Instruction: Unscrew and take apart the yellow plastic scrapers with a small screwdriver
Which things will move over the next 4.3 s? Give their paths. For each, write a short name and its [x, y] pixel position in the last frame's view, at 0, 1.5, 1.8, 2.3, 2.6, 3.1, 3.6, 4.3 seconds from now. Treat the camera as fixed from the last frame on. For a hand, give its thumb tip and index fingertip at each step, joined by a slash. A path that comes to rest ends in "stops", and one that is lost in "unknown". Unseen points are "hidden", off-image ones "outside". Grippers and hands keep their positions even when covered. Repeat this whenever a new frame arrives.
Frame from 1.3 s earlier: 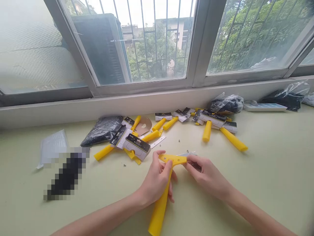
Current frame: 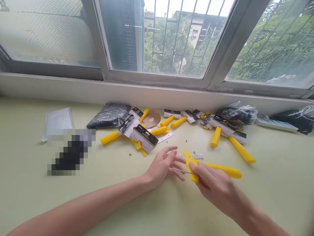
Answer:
yellow plastic scraper: [211, 170] [202, 170] [202, 170] [201, 171] [202, 171] [197, 169] [216, 168] [198, 156]
small screwdriver: [190, 173] [219, 174] [220, 174] [220, 177] [219, 178] [212, 172] [234, 179] hidden
left hand: [180, 151]/[180, 148] [188, 163]/[190, 164] [189, 163]/[189, 166] [189, 163]/[189, 166] [189, 163]/[190, 165] [186, 167]/[189, 164] [174, 201]/[175, 182] [172, 155]/[172, 146]
right hand: [199, 172]/[192, 176] [195, 174]/[201, 169] [196, 173]/[200, 167] [196, 174]/[200, 171] [194, 174]/[201, 171] [192, 172]/[196, 169] [209, 174]/[215, 172] [182, 125]/[189, 135]

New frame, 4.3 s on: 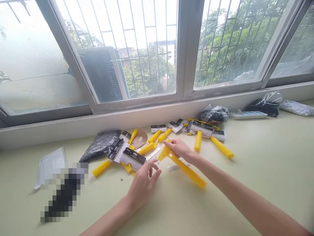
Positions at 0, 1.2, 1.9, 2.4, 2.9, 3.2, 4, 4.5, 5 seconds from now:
yellow plastic scraper: [182, 165] [177, 158] [187, 150] [192, 149] [187, 158] [187, 159] [185, 168] [162, 159] [162, 159]
small screwdriver: hidden [176, 150] [191, 147] [193, 147] [188, 150] [188, 150] [187, 162] [195, 138] hidden
flat yellow clamp plate: hidden hidden hidden [158, 151] [160, 151] [155, 148] [173, 178] [159, 160] [151, 161]
left hand: [158, 171]/[158, 162] [160, 153]/[156, 152] [167, 159]/[165, 152] [159, 156]/[157, 155] [156, 154]/[155, 154] [154, 150]/[154, 151] [162, 181]/[166, 185] [157, 169]/[165, 161] [183, 167]/[181, 159]
right hand: [161, 141]/[171, 148] [176, 159]/[173, 152] [191, 148]/[188, 144] [193, 149]/[191, 146] [186, 151]/[187, 150] [187, 151]/[188, 150] [190, 164]/[190, 170] [196, 137]/[195, 141] unknown

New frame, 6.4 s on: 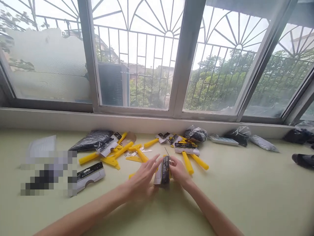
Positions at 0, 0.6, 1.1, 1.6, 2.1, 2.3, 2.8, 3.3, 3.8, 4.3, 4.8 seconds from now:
small screwdriver: [168, 154] [179, 159] [170, 157] [169, 185] [166, 180] [165, 180] [164, 181] [152, 171] [155, 171] [151, 171] [154, 172]
yellow plastic scraper: [151, 173] [163, 168] [161, 184] [123, 204] [126, 214] [124, 215] [124, 215] [122, 200] [124, 203] stops
black and white cardboard sleeve: [163, 171] [148, 173] [116, 156] stops
left hand: [158, 188]/[163, 159] [155, 188]/[154, 161] [158, 168]/[157, 168] [146, 180]/[145, 178] [149, 195]/[152, 179] [149, 196]/[152, 178] [148, 194]/[153, 178] [140, 181]/[140, 167] [142, 183]/[145, 169] [143, 183]/[145, 169] [143, 182]/[143, 166]
right hand: [163, 163]/[163, 162] [174, 158]/[176, 160] [169, 162]/[168, 164] [172, 177]/[170, 180] [169, 180]/[168, 181] [168, 181]/[167, 182] [167, 181]/[166, 183] [152, 170]/[156, 178] [154, 166]/[159, 179] [150, 173]/[157, 181] [150, 172]/[152, 172]

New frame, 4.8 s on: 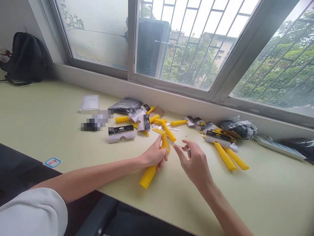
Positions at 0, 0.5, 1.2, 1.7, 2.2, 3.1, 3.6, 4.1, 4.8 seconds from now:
small screwdriver: [182, 147] [182, 146] [179, 146] [176, 145] [181, 145] [171, 125] [168, 124] [172, 121] [183, 134]
yellow plastic scraper: [155, 163] [156, 163] [158, 162] [158, 162] [158, 163] [161, 156] [160, 153] [160, 155] [162, 156]
left hand: [168, 153]/[168, 139] [169, 152]/[170, 141] [170, 152]/[171, 142] [171, 152]/[170, 141] [171, 152]/[170, 142] [171, 146]/[167, 139] [172, 142]/[167, 139] [171, 145]/[168, 141] [171, 144]/[169, 138]
right hand: [178, 146]/[179, 147] [180, 145]/[179, 144] [179, 145]/[182, 157] [177, 145]/[181, 156] [181, 144]/[179, 144] [172, 117]/[172, 113] [167, 118]/[167, 124] [170, 121]/[170, 111] [191, 128]/[191, 129]

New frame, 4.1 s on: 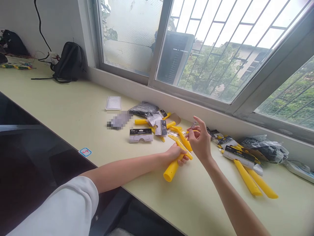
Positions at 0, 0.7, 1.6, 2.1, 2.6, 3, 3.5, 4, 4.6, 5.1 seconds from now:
small screwdriver: [192, 130] [204, 145] [219, 156] [211, 159] [210, 159] [207, 158] [201, 157] [200, 157] [200, 158] [199, 160]
yellow plastic scraper: [176, 162] [177, 163] [173, 153] [172, 167] [172, 168] [172, 162] [169, 161] stops
left hand: [189, 153]/[186, 149] [188, 152]/[186, 146] [187, 151]/[187, 143] [191, 163]/[186, 158] [192, 161]/[186, 157] [188, 155]/[184, 151] [184, 157]/[180, 151] stops
right hand: [190, 130]/[191, 120] [214, 141]/[212, 141] [236, 151]/[228, 153] [219, 158]/[217, 159] [215, 158]/[214, 159] [212, 153]/[214, 169] [202, 156]/[202, 161] [202, 156]/[199, 161] [197, 156]/[197, 158] [198, 156]/[197, 161]

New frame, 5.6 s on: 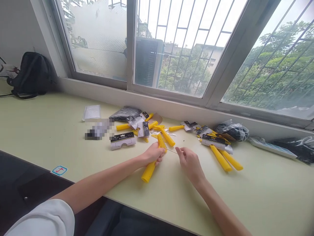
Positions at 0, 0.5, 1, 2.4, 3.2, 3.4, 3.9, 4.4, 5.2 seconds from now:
small screwdriver: [177, 153] [177, 154] [175, 153] [179, 147] [180, 151] [178, 150] [180, 147] [180, 150] [205, 145]
yellow plastic scraper: [154, 161] [153, 161] [154, 161] [154, 161] [154, 160] [153, 160] [151, 154] [150, 136] [140, 147]
left hand: [168, 153]/[163, 149] [167, 154]/[163, 149] [167, 154]/[163, 149] [168, 154]/[164, 148] [168, 153]/[164, 148] [167, 153]/[163, 150] [163, 147]/[162, 143] [157, 140]/[155, 133] [179, 152]/[180, 151]
right hand: [177, 149]/[178, 157] [176, 149]/[180, 160] [175, 150]/[179, 159] [181, 144]/[179, 146] [179, 147]/[182, 155] [177, 148]/[181, 154] [180, 146]/[181, 155] [180, 147]/[183, 155] [205, 148]/[207, 155]

